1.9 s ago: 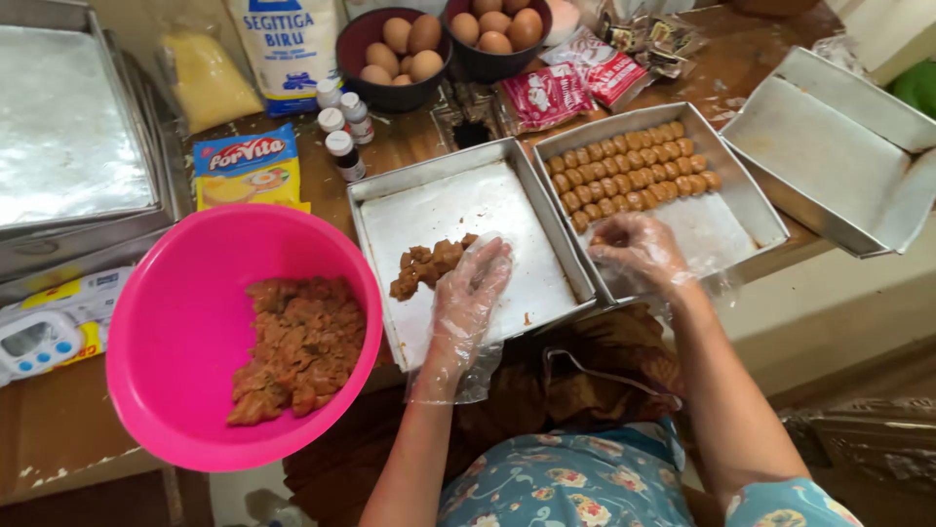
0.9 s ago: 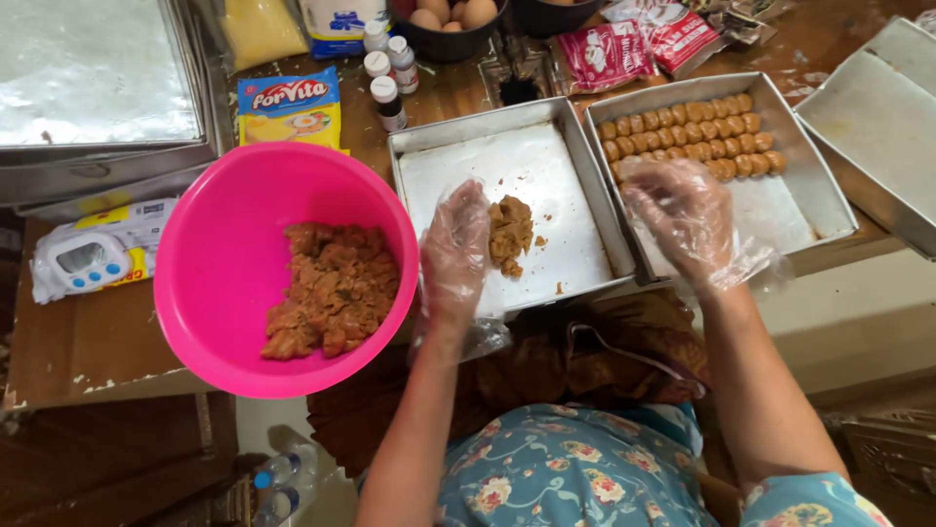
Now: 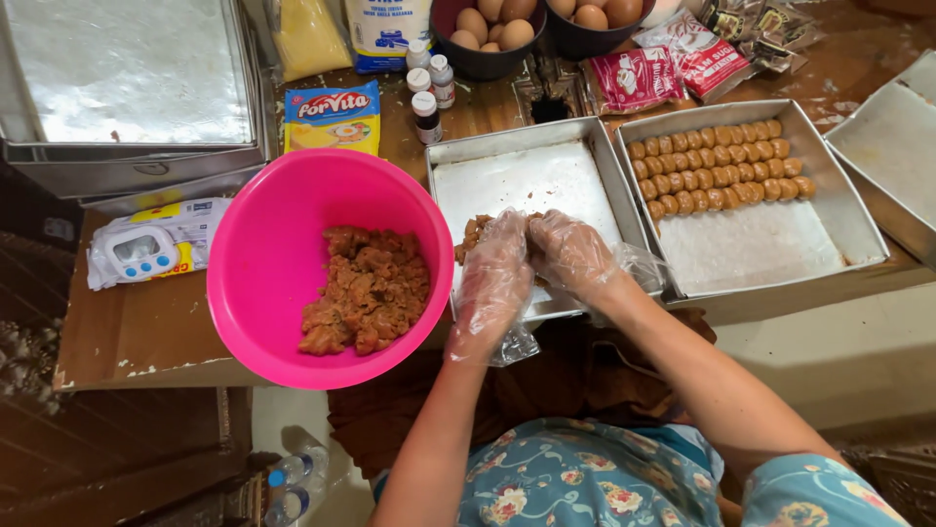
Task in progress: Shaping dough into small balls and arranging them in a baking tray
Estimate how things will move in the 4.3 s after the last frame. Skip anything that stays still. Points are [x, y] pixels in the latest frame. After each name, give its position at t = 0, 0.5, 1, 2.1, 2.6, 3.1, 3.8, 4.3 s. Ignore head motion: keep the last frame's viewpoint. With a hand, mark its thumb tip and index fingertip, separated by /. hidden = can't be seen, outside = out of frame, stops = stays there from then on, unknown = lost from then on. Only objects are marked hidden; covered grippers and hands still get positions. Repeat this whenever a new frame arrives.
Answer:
small brown dough ball: hidden [559, 213] [575, 219] [573, 215] [570, 212] [567, 209] [594, 205] hidden
left hand: [526, 262]/[530, 230] [522, 271]/[512, 216] [514, 273]/[509, 213] [526, 238]/[520, 235] [531, 252]/[526, 221] [533, 255]/[522, 218] [533, 258]/[523, 216] [536, 265]/[523, 219]
right hand: [530, 270]/[534, 252] [567, 201]/[555, 190] [549, 226]/[556, 204] [547, 225]/[552, 209] [565, 211]/[552, 211] [553, 211]/[551, 194] [574, 208]/[575, 189] [581, 203]/[571, 172]

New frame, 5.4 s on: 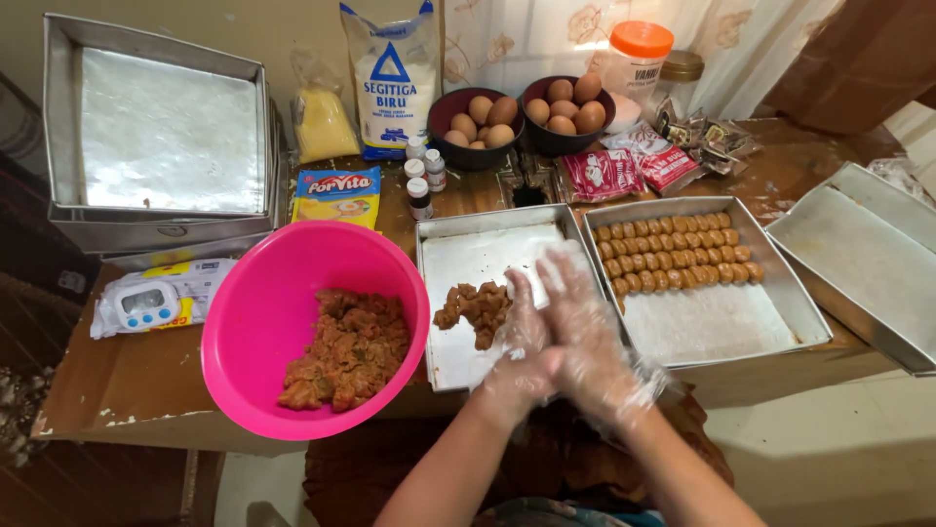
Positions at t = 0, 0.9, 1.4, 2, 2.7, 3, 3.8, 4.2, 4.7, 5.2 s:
small brown dough ball: hidden hidden [562, 322] [556, 324] [548, 324] [552, 324] [548, 332] [550, 336] [653, 304] [630, 304]
left hand: [501, 268]/[585, 276] [457, 265]/[554, 260] [448, 260]/[564, 247] [578, 320]/[574, 308] [543, 326]/[545, 292] [542, 340]/[528, 274] [547, 315]/[535, 289] [540, 332]/[531, 295] [588, 360]/[585, 310] [597, 364]/[595, 321]
right hand: [553, 361]/[531, 265] [544, 418]/[538, 298] [544, 341]/[541, 290] [542, 340]/[550, 309] [554, 326]/[546, 307] [549, 337]/[550, 303] [541, 346]/[546, 319] [541, 350]/[542, 328] [642, 311]/[650, 300] [630, 312]/[634, 300]

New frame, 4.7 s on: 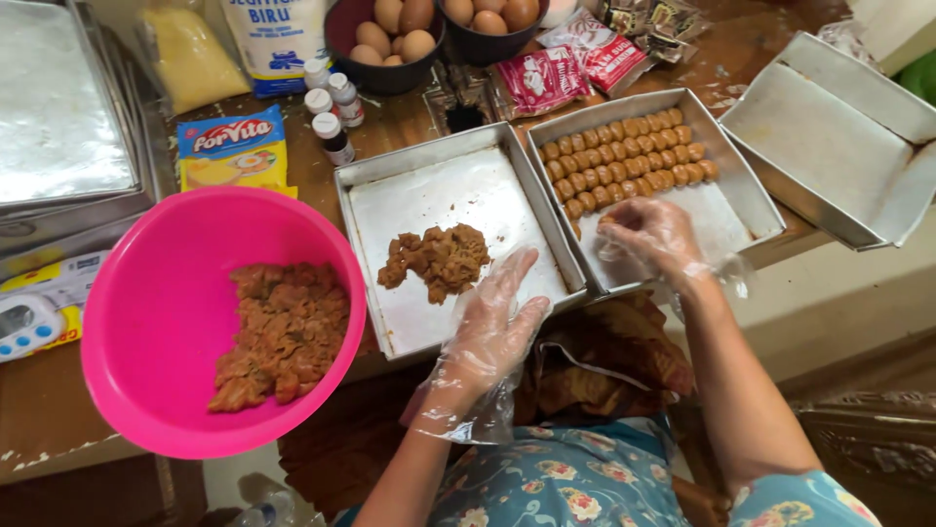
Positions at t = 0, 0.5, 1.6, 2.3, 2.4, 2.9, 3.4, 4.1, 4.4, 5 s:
small brown dough ball: [607, 224] [584, 226] [576, 225] stops
small brown dough ball: hidden hidden hidden [472, 215] [469, 212] [455, 237] [466, 242] hidden hidden hidden
left hand: [545, 302]/[536, 248] [555, 304]/[548, 257] [455, 292]/[435, 234] [454, 293]/[430, 235] [455, 293]/[431, 236] [449, 274]/[425, 244] [458, 268]/[450, 257] [437, 257]/[430, 229] stops
right hand: [597, 233]/[604, 220] [584, 235]/[586, 221] [471, 247]/[454, 222] [465, 235]/[458, 217] [459, 229]/[451, 213] [444, 264]/[437, 230] [448, 267]/[442, 247] [467, 204]/[466, 216] [481, 197]/[478, 208] [479, 216]/[456, 196]

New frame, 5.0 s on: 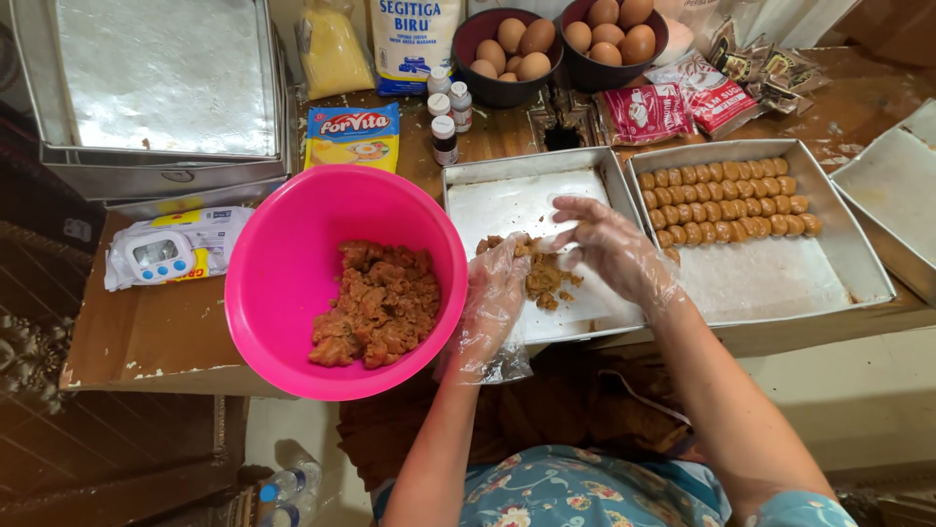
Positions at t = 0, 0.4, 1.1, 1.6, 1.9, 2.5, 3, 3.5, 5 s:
small brown dough ball: hidden hidden [560, 233] [561, 255] [585, 235] hidden hidden hidden hidden
left hand: [525, 260]/[526, 235] [525, 260]/[525, 240] [520, 255]/[526, 245] [535, 263]/[532, 270] [529, 266]/[531, 274] [528, 265]/[528, 247] stops
right hand: [578, 231]/[555, 209] [572, 217]/[561, 223] [557, 239]/[548, 220] [536, 273]/[536, 260] [562, 233]/[559, 226] [581, 215]/[587, 217] [580, 215]/[562, 206] [585, 214]/[578, 215] [582, 213]/[583, 247]

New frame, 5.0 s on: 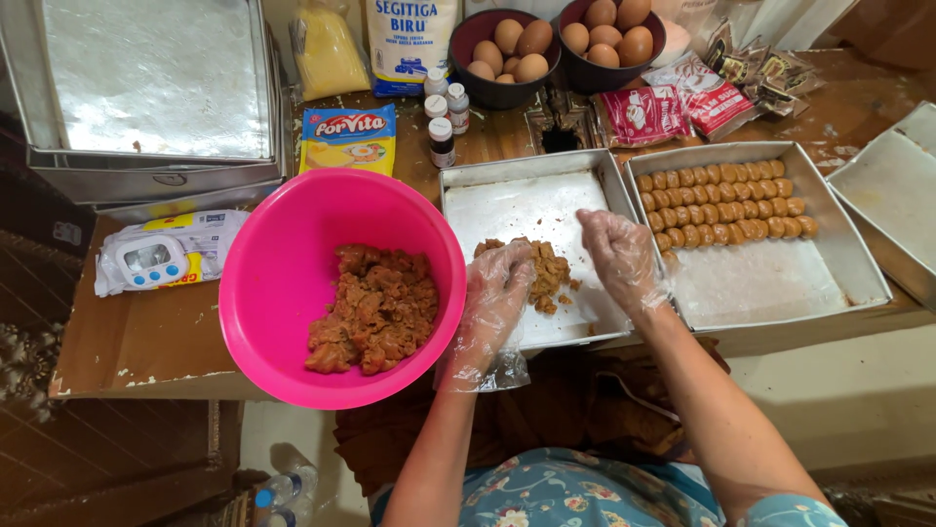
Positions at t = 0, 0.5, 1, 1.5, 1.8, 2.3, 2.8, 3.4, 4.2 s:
left hand: [529, 266]/[530, 254] [537, 253]/[503, 215] [530, 232]/[593, 209] [490, 211]/[580, 238] [504, 198]/[601, 215] [521, 241]/[628, 237] [537, 221]/[623, 226] [502, 211]/[638, 208] [640, 266]/[634, 246]
right hand: [580, 215]/[581, 248] [631, 208]/[624, 222] [587, 314]/[576, 213] [605, 408]/[586, 252] [562, 409]/[557, 270] [584, 292]/[606, 203] [548, 370]/[552, 219] [596, 305]/[594, 189] [595, 283]/[596, 239]

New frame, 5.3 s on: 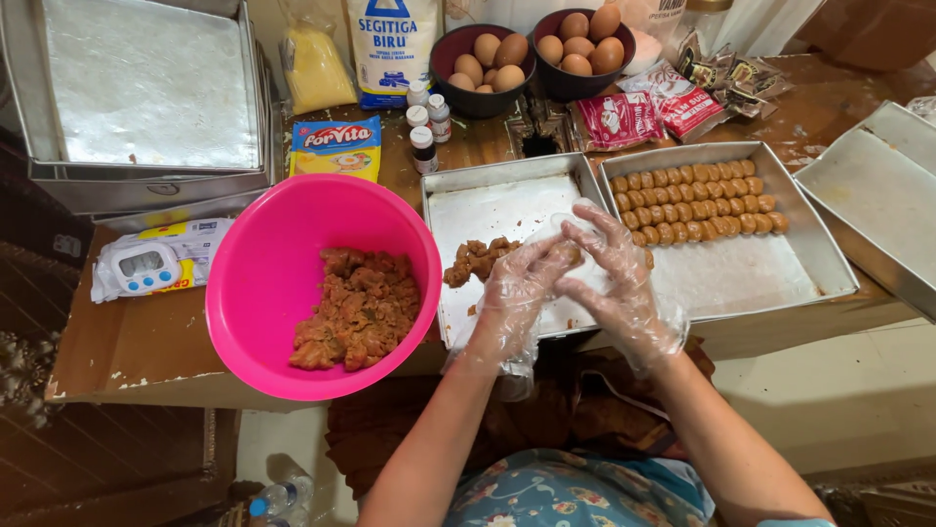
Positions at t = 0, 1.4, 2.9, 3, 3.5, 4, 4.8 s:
small brown dough ball: [569, 255] [567, 267] [658, 258] stops
left hand: [584, 247]/[581, 231] [569, 276]/[548, 224] [567, 278]/[558, 248] [568, 276]/[559, 247] [510, 256]/[498, 222] [501, 302]/[501, 235] [510, 279]/[494, 233]
right hand: [548, 282]/[559, 225] [550, 289]/[559, 256] [657, 260]/[661, 244] [656, 262]/[659, 246] [668, 226]/[671, 214] [515, 298]/[516, 275] [515, 289]/[517, 270]

